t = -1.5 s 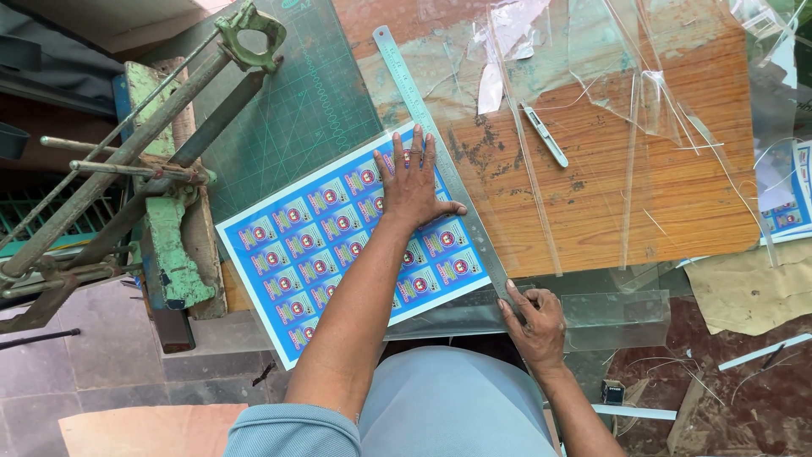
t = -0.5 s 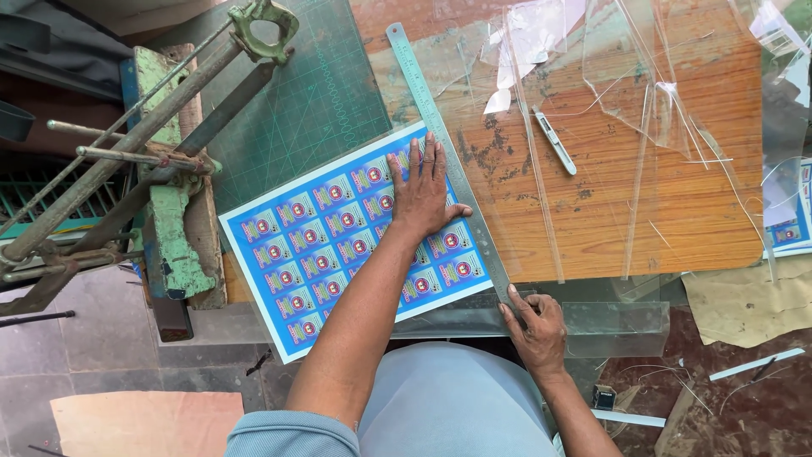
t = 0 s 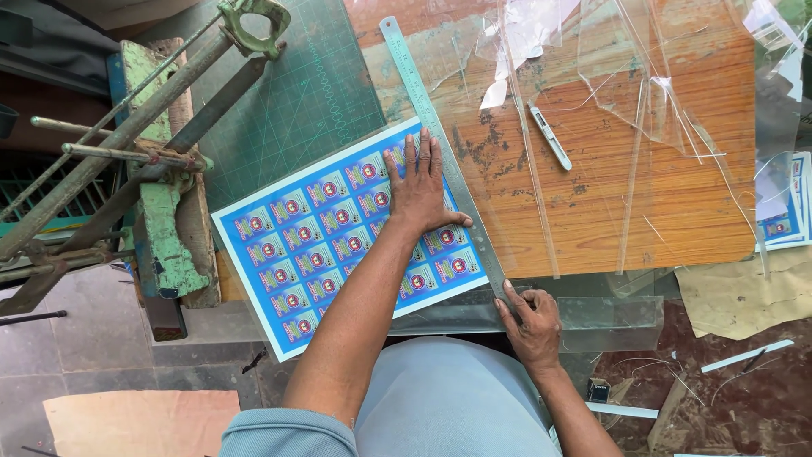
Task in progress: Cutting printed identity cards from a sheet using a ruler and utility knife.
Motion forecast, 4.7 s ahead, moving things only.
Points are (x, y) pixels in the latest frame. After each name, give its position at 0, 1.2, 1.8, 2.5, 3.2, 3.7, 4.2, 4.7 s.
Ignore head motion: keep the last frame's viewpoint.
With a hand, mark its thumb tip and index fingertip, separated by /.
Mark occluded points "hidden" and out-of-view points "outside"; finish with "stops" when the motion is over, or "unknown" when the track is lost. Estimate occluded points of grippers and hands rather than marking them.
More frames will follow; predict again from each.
steel ruler: (454, 175) (455, 182) (456, 179) (456, 179) (456, 179) (456, 179) (456, 179) (450, 198)
white utility knife: (551, 138) (541, 121) (462, 140) (438, 113) (434, 120) (466, 190) (508, 294) (518, 312)
left hand: (471, 231)/(431, 141) (469, 226)/(427, 137) (464, 223)/(425, 135) (464, 223)/(428, 136) (463, 223)/(426, 138) (462, 217)/(426, 135) (466, 229)/(428, 137) (456, 247)/(415, 170)
right hand: (498, 305)/(505, 283) (541, 137)/(558, 128) (461, 146)/(460, 125) (430, 133)/(434, 103) (435, 144)/(436, 116) (470, 210)/(465, 178) (511, 313)/(505, 282) (506, 318)/(521, 300)

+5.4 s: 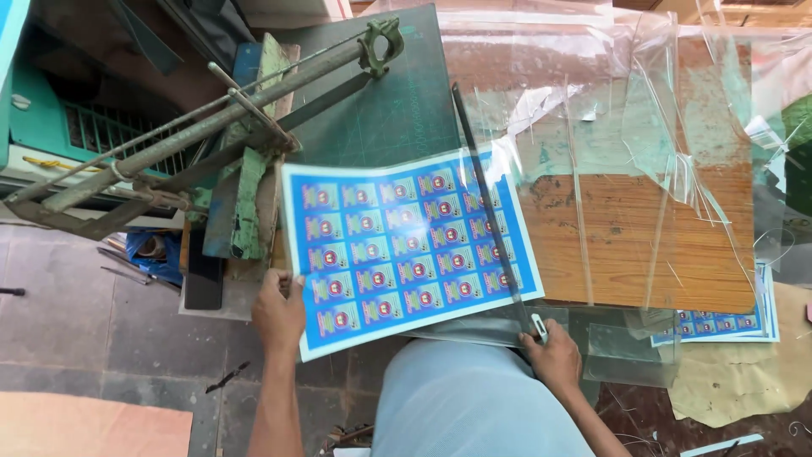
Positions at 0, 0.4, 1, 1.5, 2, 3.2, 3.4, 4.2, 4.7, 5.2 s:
blue printed ID card sheet: (409, 248) (292, 204) (440, 220) (453, 212) (456, 202) (464, 182) stops
steel ruler: (494, 213) (565, 205) (552, 181) (500, 198) (499, 191) (506, 184) (508, 184) (521, 180) (523, 174) (524, 170)
white utility knife: (539, 329) (611, 326) (601, 310) (555, 308) (551, 318) (551, 328) stops
left hand: (300, 278)/(291, 281) (121, 264)/(104, 268) (377, 122)/(377, 102) (492, 180)/(468, 124) (503, 184)/(472, 117) (498, 187)/(470, 115) stops
right hand: (523, 334)/(538, 334) (590, 321)/(593, 316) (585, 300)/(588, 292) (546, 306)/(552, 290) (543, 323)/(553, 292) (538, 321)/(549, 296) stops

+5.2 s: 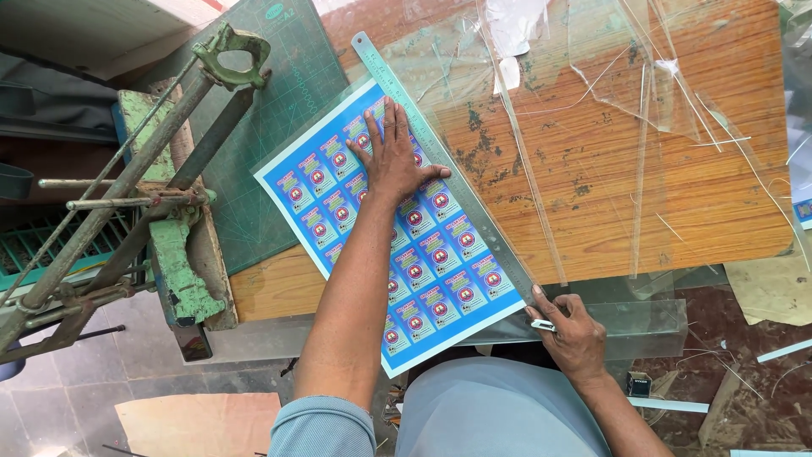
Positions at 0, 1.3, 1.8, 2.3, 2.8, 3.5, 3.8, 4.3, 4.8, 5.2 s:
steel ruler: (453, 179) (451, 172) (433, 172) (344, 129) stops
white utility knife: (544, 325) (542, 320) (532, 199) hidden hidden (396, 66) (395, 67) (390, 66) (398, 67) (409, 91)
left hand: (453, 179)/(399, 107) (457, 190)/(405, 115) (458, 192)/(397, 109) (495, 156)/(429, 70) (501, 149)/(436, 62) (458, 182)/(395, 103) (460, 182)/(399, 103) stops
right hand: (527, 315)/(533, 288) (526, 309)/(530, 282) (527, 214)/(529, 187) unknown

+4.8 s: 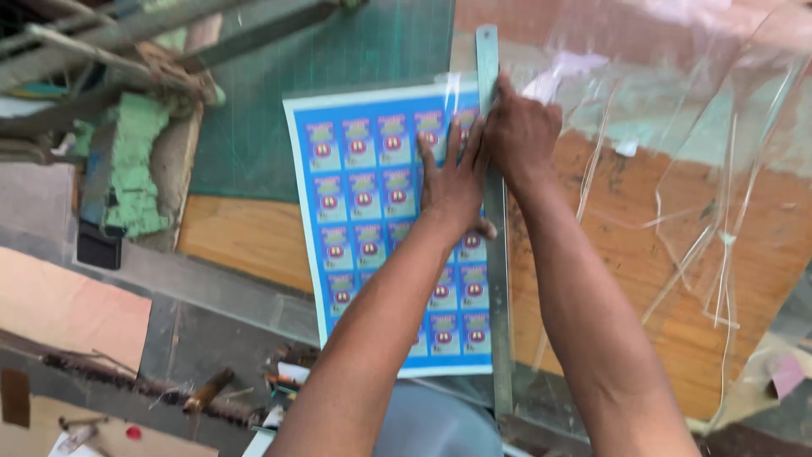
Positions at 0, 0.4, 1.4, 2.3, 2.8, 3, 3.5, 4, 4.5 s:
blue printed ID card sheet: (396, 235) (396, 235) (396, 235) (396, 235) (395, 283) (397, 283) (334, 394) (346, 329) (340, 375)
steel ruler: (496, 222) (496, 222) (496, 222) (504, 350) (488, 343) (481, 332) (517, 389) outside outside
white utility knife: (500, 91) (497, 125) (501, 295) (504, 410) (519, 401) (509, 399) (592, 445) outside outside
left hand: (487, 245)/(484, 138) (488, 246)/(483, 135) (485, 243)/(478, 128) (479, 237)/(473, 133) (342, 299)/(300, 280) (333, 286)/(317, 275) (286, 334)/(282, 323) (277, 257)/(290, 223) (260, 271)/(292, 226)
right hand: (498, 112)/(500, 76) (490, 146)/(497, 115) (499, 311)/(506, 280) (503, 428)/(513, 402) (493, 402)/(519, 400) (493, 398)/(510, 403) (557, 454)/(560, 413) outside outside

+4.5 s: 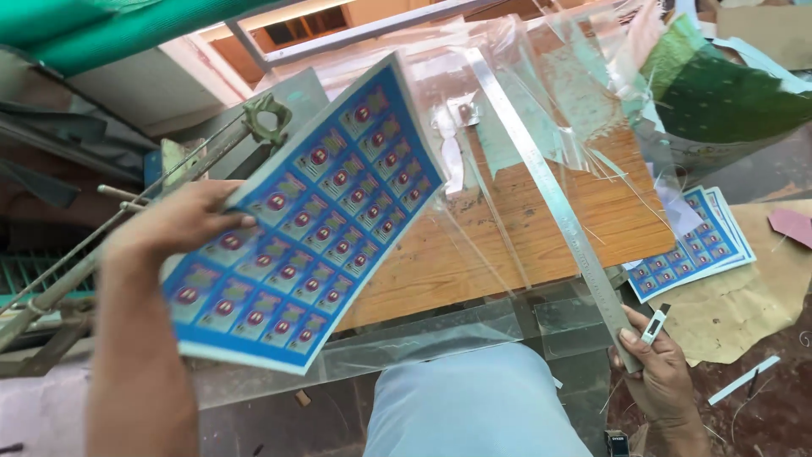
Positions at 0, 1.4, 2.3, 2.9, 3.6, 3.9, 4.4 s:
blue printed ID card sheet: (311, 228) hidden hidden (312, 278) (338, 297) (349, 296) (355, 287)
steel ruler: (554, 203) (512, 160) (512, 160) (512, 160) (486, 166) (494, 179) (459, 199)
white utility knife: (655, 326) (458, 241) outside (596, 169) (560, 264) (563, 261) (535, 293)
clear plastic offcut strip: (477, 248) (413, 246) hidden hidden hidden hidden hidden
right hand: (629, 335)/(617, 310) (455, 251)/(438, 222) outside (584, 177)/(595, 172) (537, 272)/(562, 268) (545, 270)/(563, 271) (517, 291)/(520, 277)

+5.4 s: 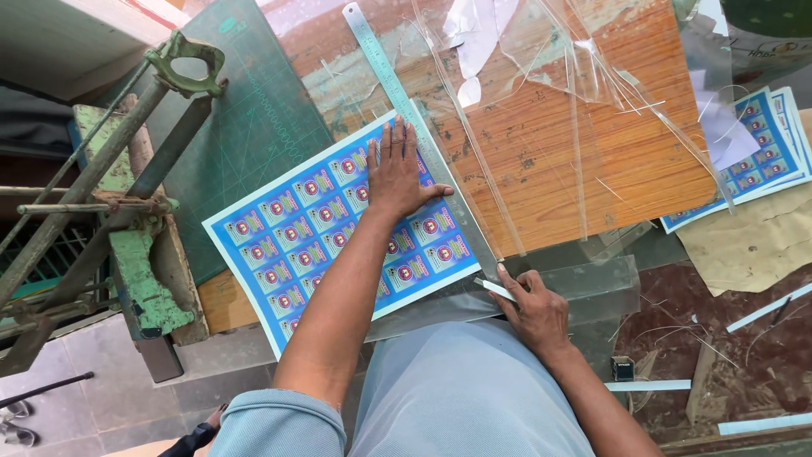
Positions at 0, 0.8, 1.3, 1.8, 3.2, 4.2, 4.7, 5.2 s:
white utility knife: (497, 291) (499, 291) (499, 294) (500, 296) (438, 112) (413, 108) stops
right hand: (493, 298)/(498, 267) (491, 300)/(497, 269) (493, 301)/(498, 271) (493, 303)/(497, 273) (442, 121)/(441, 104) (415, 122)/(411, 98) (416, 122)/(412, 98) (418, 131)/(411, 105)

